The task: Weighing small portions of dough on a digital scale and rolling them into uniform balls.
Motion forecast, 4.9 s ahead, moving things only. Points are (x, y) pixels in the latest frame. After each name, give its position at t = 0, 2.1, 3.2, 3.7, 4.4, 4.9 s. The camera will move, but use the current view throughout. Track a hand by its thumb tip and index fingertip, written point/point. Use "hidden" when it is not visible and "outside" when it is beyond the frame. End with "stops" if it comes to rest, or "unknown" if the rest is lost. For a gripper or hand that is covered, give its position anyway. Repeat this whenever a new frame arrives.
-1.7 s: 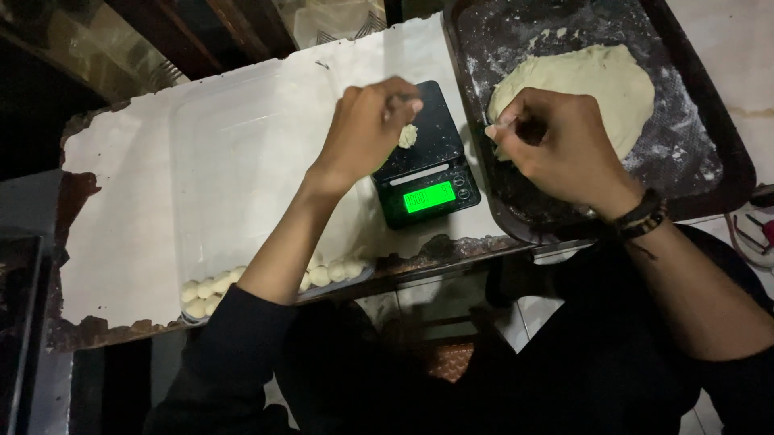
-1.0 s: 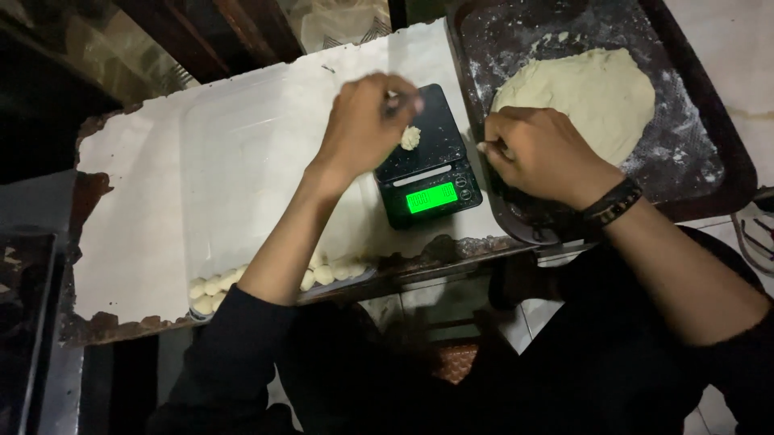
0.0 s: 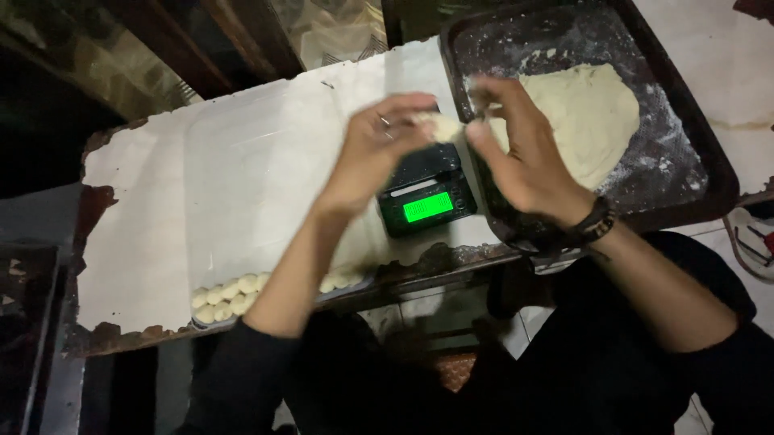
small dough ball: (441, 127) hidden (401, 136) (396, 134) (401, 133) hidden
left hand: (436, 133)/(435, 105) (335, 257)/(369, 142) (396, 93)/(400, 96) (357, 95)/(362, 101) (400, 134)/(406, 124) (335, 256)/(339, 244)
right hand: (474, 124)/(469, 82) (391, 227)/(390, 170) (566, 70)/(562, 42) (499, 75)/(507, 82) (505, 72)/(518, 71) (494, 90)/(507, 78)

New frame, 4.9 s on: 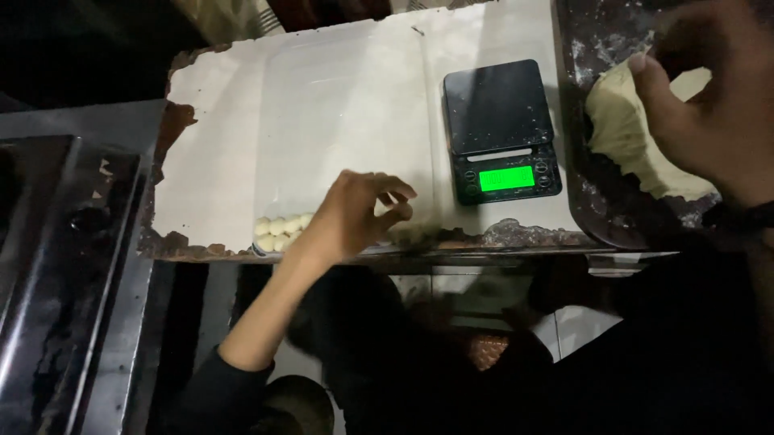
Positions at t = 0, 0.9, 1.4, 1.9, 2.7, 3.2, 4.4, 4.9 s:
small lump of dough: hidden hidden hidden hidden (684, 102) (526, 89) (517, 93) (523, 96)
left hand: (410, 209)/(416, 197) (396, 208)/(395, 207) (622, 270)/(616, 247) (625, 277)/(635, 247) (620, 247)/(623, 222) (526, 94)/(531, 81) (515, 75)/(523, 72) (554, 61)/(547, 74)
right hand: (640, 51)/(665, 36) (630, 120)/(647, 92) (615, 153)/(604, 128) (653, 144)/(634, 134) (683, 163)/(669, 99) (551, 130)/(528, 79) (626, 175)/(595, 156) (639, 169)/(601, 163)

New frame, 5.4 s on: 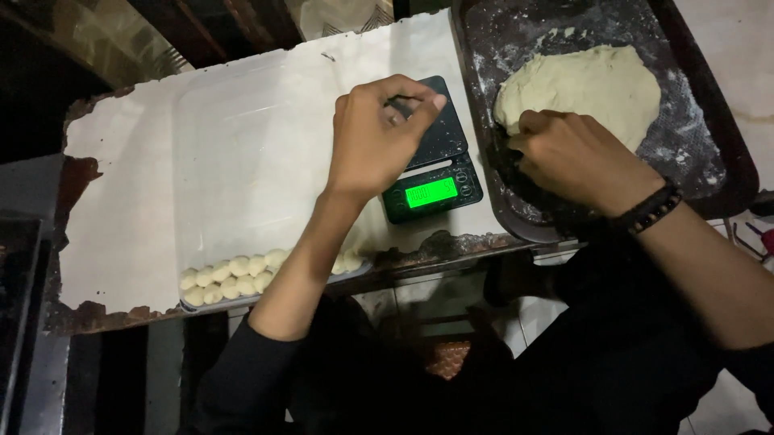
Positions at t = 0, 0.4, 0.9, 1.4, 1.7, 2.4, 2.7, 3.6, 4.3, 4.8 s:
left hand: (439, 101)/(438, 108) (467, 104)/(462, 110) (487, 100)/(484, 108) (479, 108)/(490, 91) (439, 116)/(439, 104) (416, 128)/(433, 78) (443, 95)/(445, 73) (511, 98)/(508, 86) (486, 107)/(494, 100) (433, 109)/(424, 115)
right hand: (532, 158)/(516, 146) (562, 140)/(552, 127) (597, 96)/(569, 85) (477, 160)/(483, 65) (498, 121)/(506, 66) (514, 172)/(501, 163) (536, 161)/(536, 173) (570, 80)/(576, 83) (513, 130)/(508, 97) (544, 170)/(506, 150)

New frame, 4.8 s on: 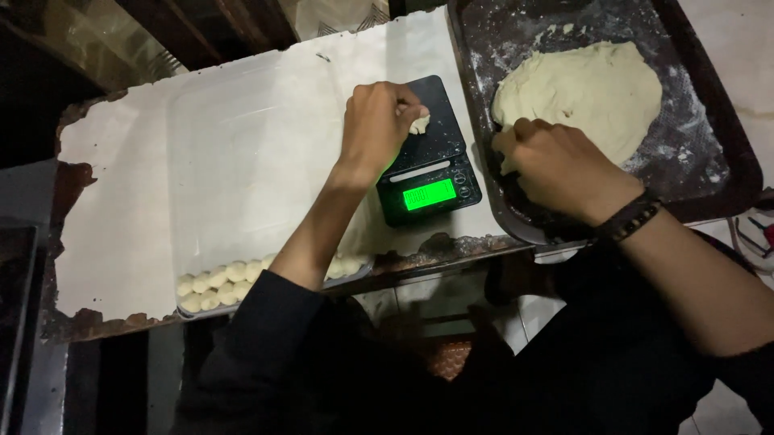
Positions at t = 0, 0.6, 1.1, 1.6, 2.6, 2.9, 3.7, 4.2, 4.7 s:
left hand: (429, 109)/(420, 115) (445, 61)/(442, 74) (529, 90)/(529, 91) (529, 114)/(532, 102) (422, 120)/(416, 99) (452, 98)/(425, 115) (404, 95)/(417, 83) (406, 114)/(419, 100) (409, 113)/(418, 114)
right hand: (543, 169)/(504, 149) (532, 155)/(528, 130) (554, 111)/(562, 112) (501, 151)/(501, 97) (520, 182)/(502, 148) (536, 172)/(524, 171) (489, 164)/(502, 156) (418, 130)/(425, 111) (436, 118)/(434, 119)

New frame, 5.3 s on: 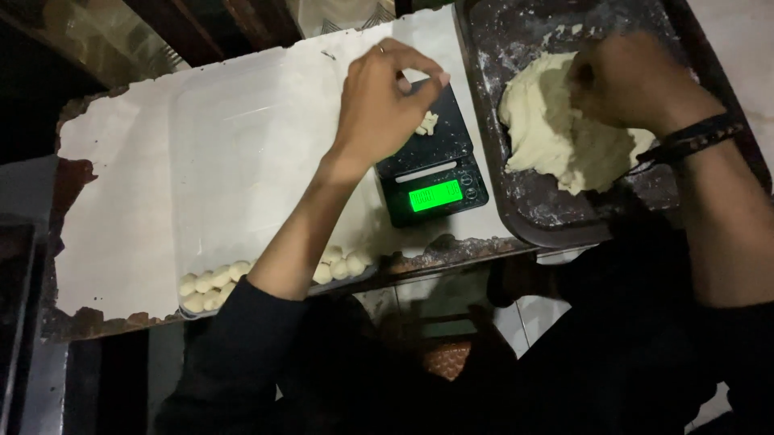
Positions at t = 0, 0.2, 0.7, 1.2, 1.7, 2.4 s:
small lump of dough: (427, 123) (427, 123) (427, 123) (426, 125) (399, 121) hidden
left hand: (441, 77)/(441, 77) (443, 69)/(445, 69) (433, 77)/(435, 80) (407, 80)/(418, 78) (338, 129)/(358, 103) (312, 141)/(390, 64)
right hand: (583, 92)/(577, 95) (577, 104)/(577, 100) (570, 81)/(591, 91) (455, 131)/(413, 94) (410, 136)/(387, 96) (354, 332)/(295, 219)

